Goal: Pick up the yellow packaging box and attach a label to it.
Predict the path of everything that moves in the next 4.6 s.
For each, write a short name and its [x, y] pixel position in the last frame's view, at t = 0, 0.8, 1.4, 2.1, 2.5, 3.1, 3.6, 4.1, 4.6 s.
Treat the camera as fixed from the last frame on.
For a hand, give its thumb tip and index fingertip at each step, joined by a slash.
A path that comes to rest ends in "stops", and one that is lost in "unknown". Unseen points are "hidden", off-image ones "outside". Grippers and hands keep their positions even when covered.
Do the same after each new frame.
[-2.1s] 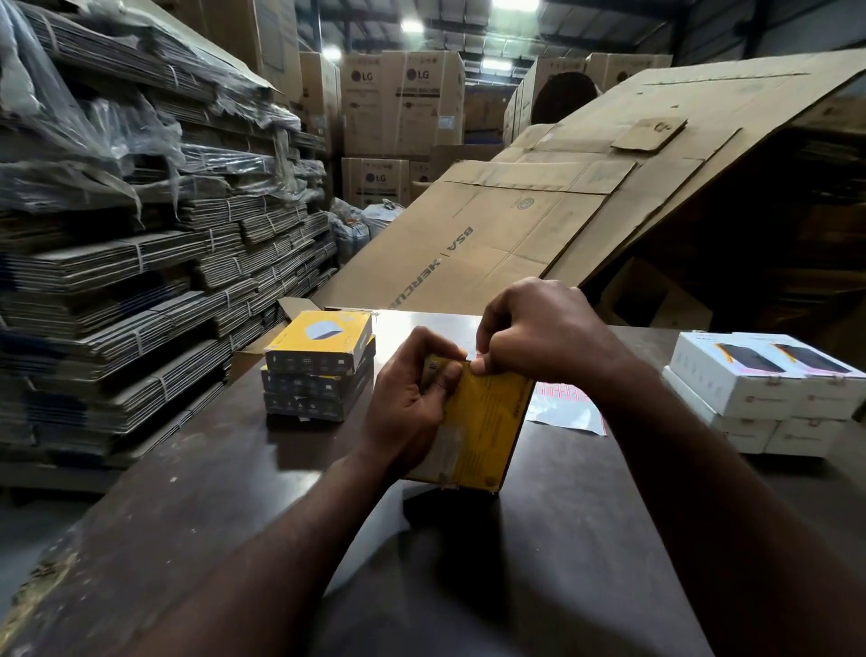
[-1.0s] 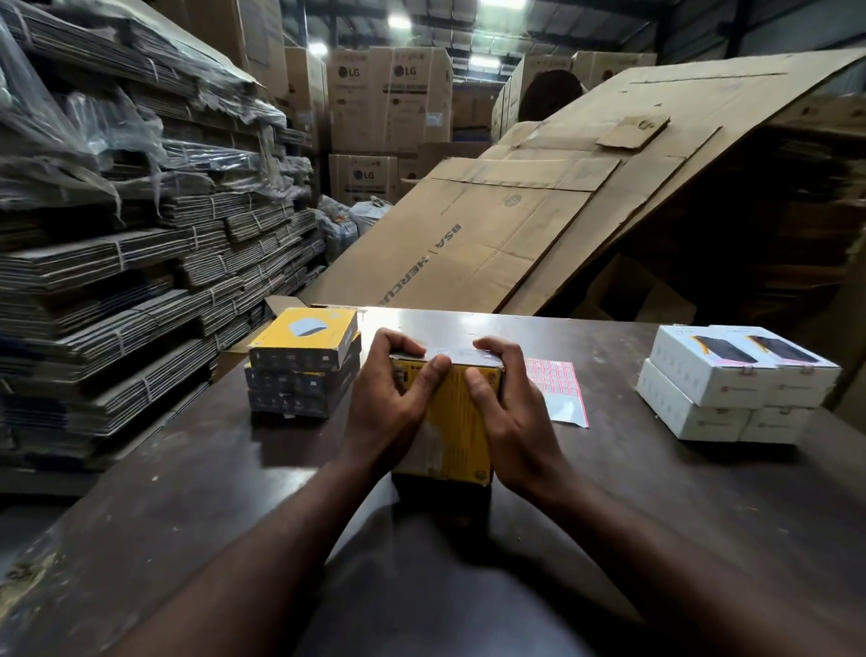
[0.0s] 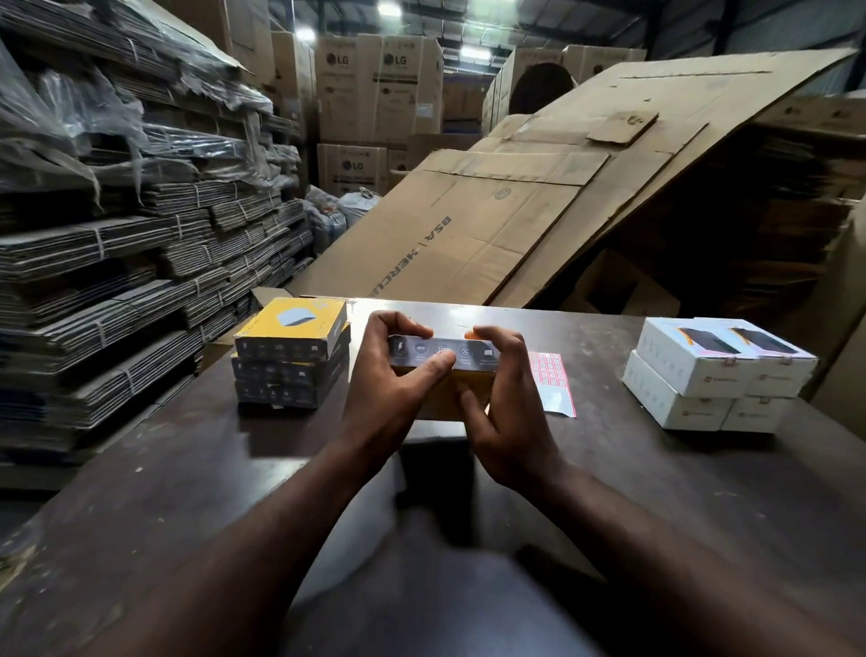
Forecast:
yellow packaging box: [441, 378] [442, 384] [435, 381] [431, 371] [420, 379] [451, 377] [451, 381] stops
left hand: [450, 349]/[420, 332] [454, 355]/[422, 340] [440, 342]/[410, 334] [423, 374]/[381, 320] [388, 358]/[374, 348] [436, 403]/[437, 355] [427, 396]/[436, 355] [432, 399]/[440, 360] [430, 401]/[441, 363]
right hand: [463, 388]/[478, 332] [468, 366]/[463, 347] [447, 384]/[459, 364] [468, 371]/[476, 347] [443, 389]/[440, 359] [454, 383]/[468, 367] [453, 378]/[470, 364] [468, 370]/[472, 369] [464, 372]/[468, 369]

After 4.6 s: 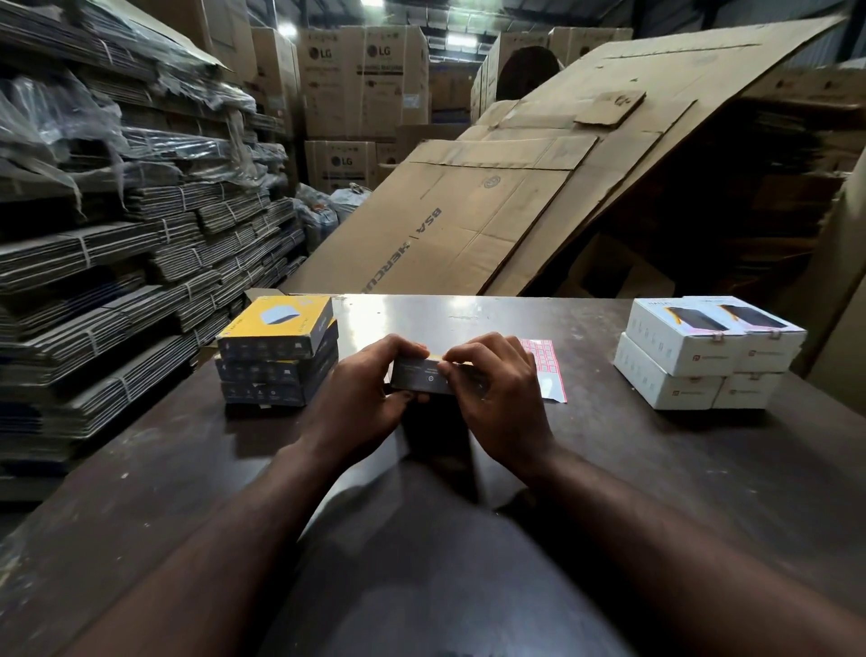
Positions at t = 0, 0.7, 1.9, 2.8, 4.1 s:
left hand: [415, 393]/[424, 354] [415, 393]/[418, 355] stops
right hand: [448, 362]/[453, 359] [449, 352]/[447, 358] [435, 366]/[433, 361] [434, 361]/[436, 354] [440, 353]/[440, 354]

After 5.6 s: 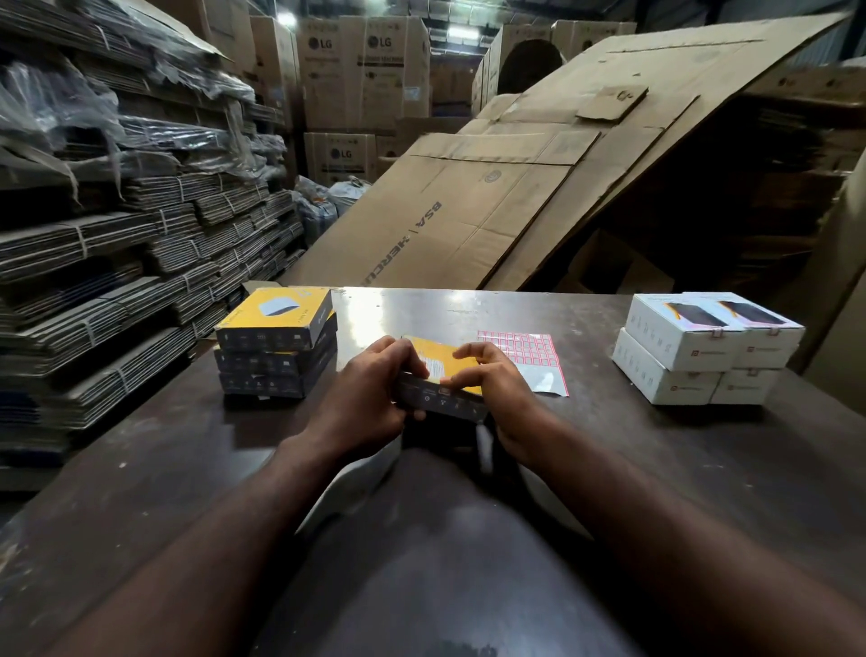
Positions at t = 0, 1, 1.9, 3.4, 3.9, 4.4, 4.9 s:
yellow packaging box: [441, 377] [446, 378] [433, 372] [434, 350] [422, 344] stops
left hand: [419, 415]/[421, 379] [422, 416]/[431, 383] [412, 399]/[409, 359] [422, 363]/[396, 325] [400, 367]/[372, 315] [426, 360]/[375, 317] [403, 371]/[381, 313]
right hand: [433, 388]/[442, 357] [455, 363]/[463, 361] [432, 367]/[454, 351] [464, 374]/[468, 343] [414, 401]/[457, 325] [450, 366]/[458, 329] [442, 368]/[466, 334]

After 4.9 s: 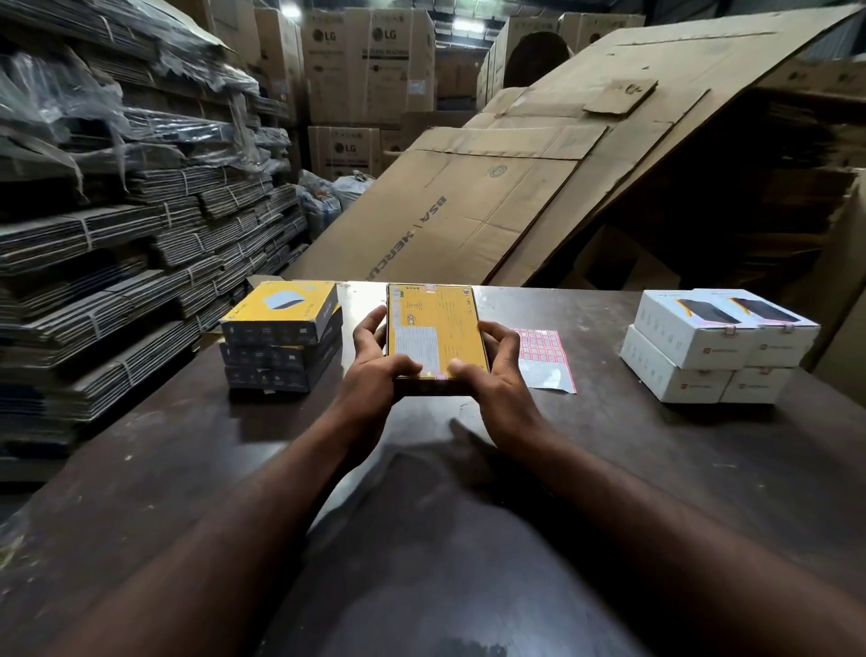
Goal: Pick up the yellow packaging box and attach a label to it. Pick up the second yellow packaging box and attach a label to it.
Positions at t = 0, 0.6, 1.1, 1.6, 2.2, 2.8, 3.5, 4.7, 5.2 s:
yellow packaging box: [434, 336] [440, 348] [497, 355] [549, 401] [710, 444] [782, 444] [765, 437] stops
yellow packaging box: [281, 310] [281, 310] [281, 310] [281, 310] [281, 310] [281, 310] [281, 310] [339, 314] [454, 361]
left hand: [410, 366]/[388, 307] [409, 356]/[390, 318] [431, 341]/[446, 331] [498, 382]/[496, 384] [693, 438]/[655, 411] [799, 444]/[754, 432] [486, 371]/[485, 354] [279, 345]/[270, 295] [451, 326]/[431, 295]
right hand: [450, 364]/[474, 329] [469, 379]/[480, 326] [516, 379]/[523, 342] [595, 424]/[585, 376] [740, 437]/[732, 414] [813, 424]/[809, 413] [550, 370]/[548, 356] [352, 340]/[361, 299] [489, 322]/[500, 291]

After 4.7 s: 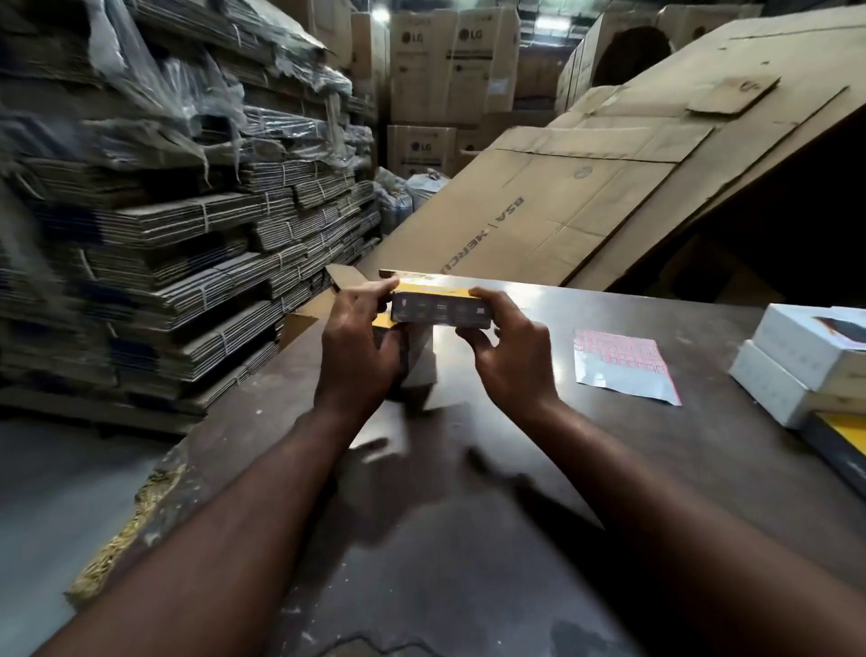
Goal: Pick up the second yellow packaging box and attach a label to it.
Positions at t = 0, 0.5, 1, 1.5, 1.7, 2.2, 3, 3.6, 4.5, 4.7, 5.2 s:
yellow packaging box: [436, 303] [554, 359] [543, 368] [543, 369] [543, 368] [544, 369] [540, 369] [550, 371] stops
left hand: [395, 325]/[392, 278] [568, 321]/[546, 289] [539, 321]/[540, 290] [548, 315]/[552, 296] [544, 317]/[549, 303] [543, 318]/[547, 305] [535, 316]/[540, 302] [552, 320]/[552, 305] [553, 321]/[557, 304] [553, 322]/[554, 306] [551, 322]/[559, 310]
right hand: [460, 327]/[472, 289] [607, 321]/[620, 290] [572, 321]/[576, 302] [583, 316]/[582, 307] [582, 317]/[582, 308] [581, 315]/[580, 308] [582, 320]/[581, 315] [591, 319]/[588, 317] stops

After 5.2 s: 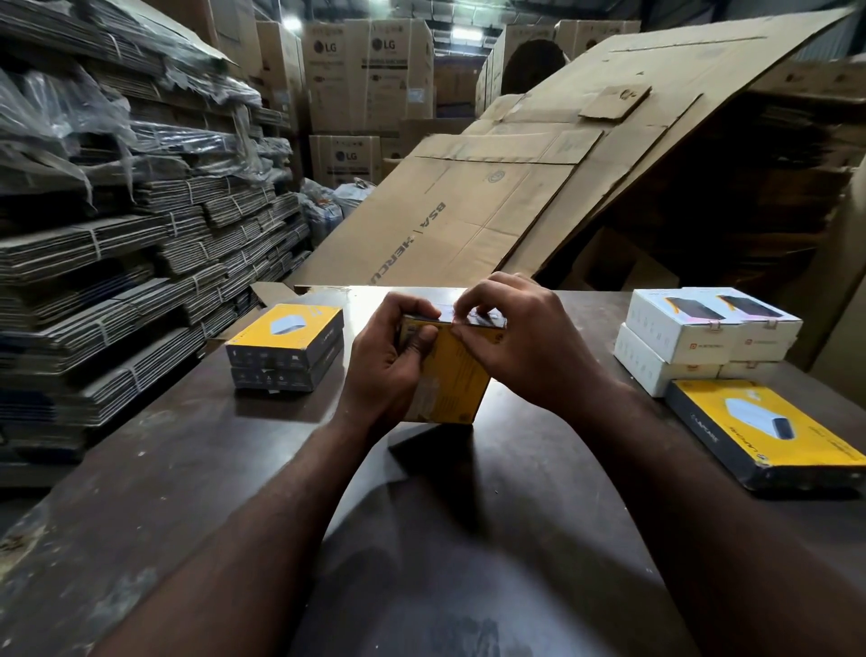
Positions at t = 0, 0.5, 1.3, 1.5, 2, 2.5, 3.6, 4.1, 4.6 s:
left hand: [429, 328]/[432, 316] [429, 324]/[432, 313] [426, 321]/[428, 313] [423, 321]/[426, 312] [423, 313]/[424, 314] [434, 322]/[414, 308] [407, 334]/[416, 300] [441, 323]/[416, 298] [428, 321]/[417, 303]
right hand: [458, 325]/[461, 317] [455, 323]/[455, 306] [453, 324]/[451, 312] [452, 328]/[445, 312] [448, 331]/[445, 311] [449, 323]/[452, 306] [442, 318]/[456, 310] [474, 301]/[458, 313] [440, 332]/[454, 301]

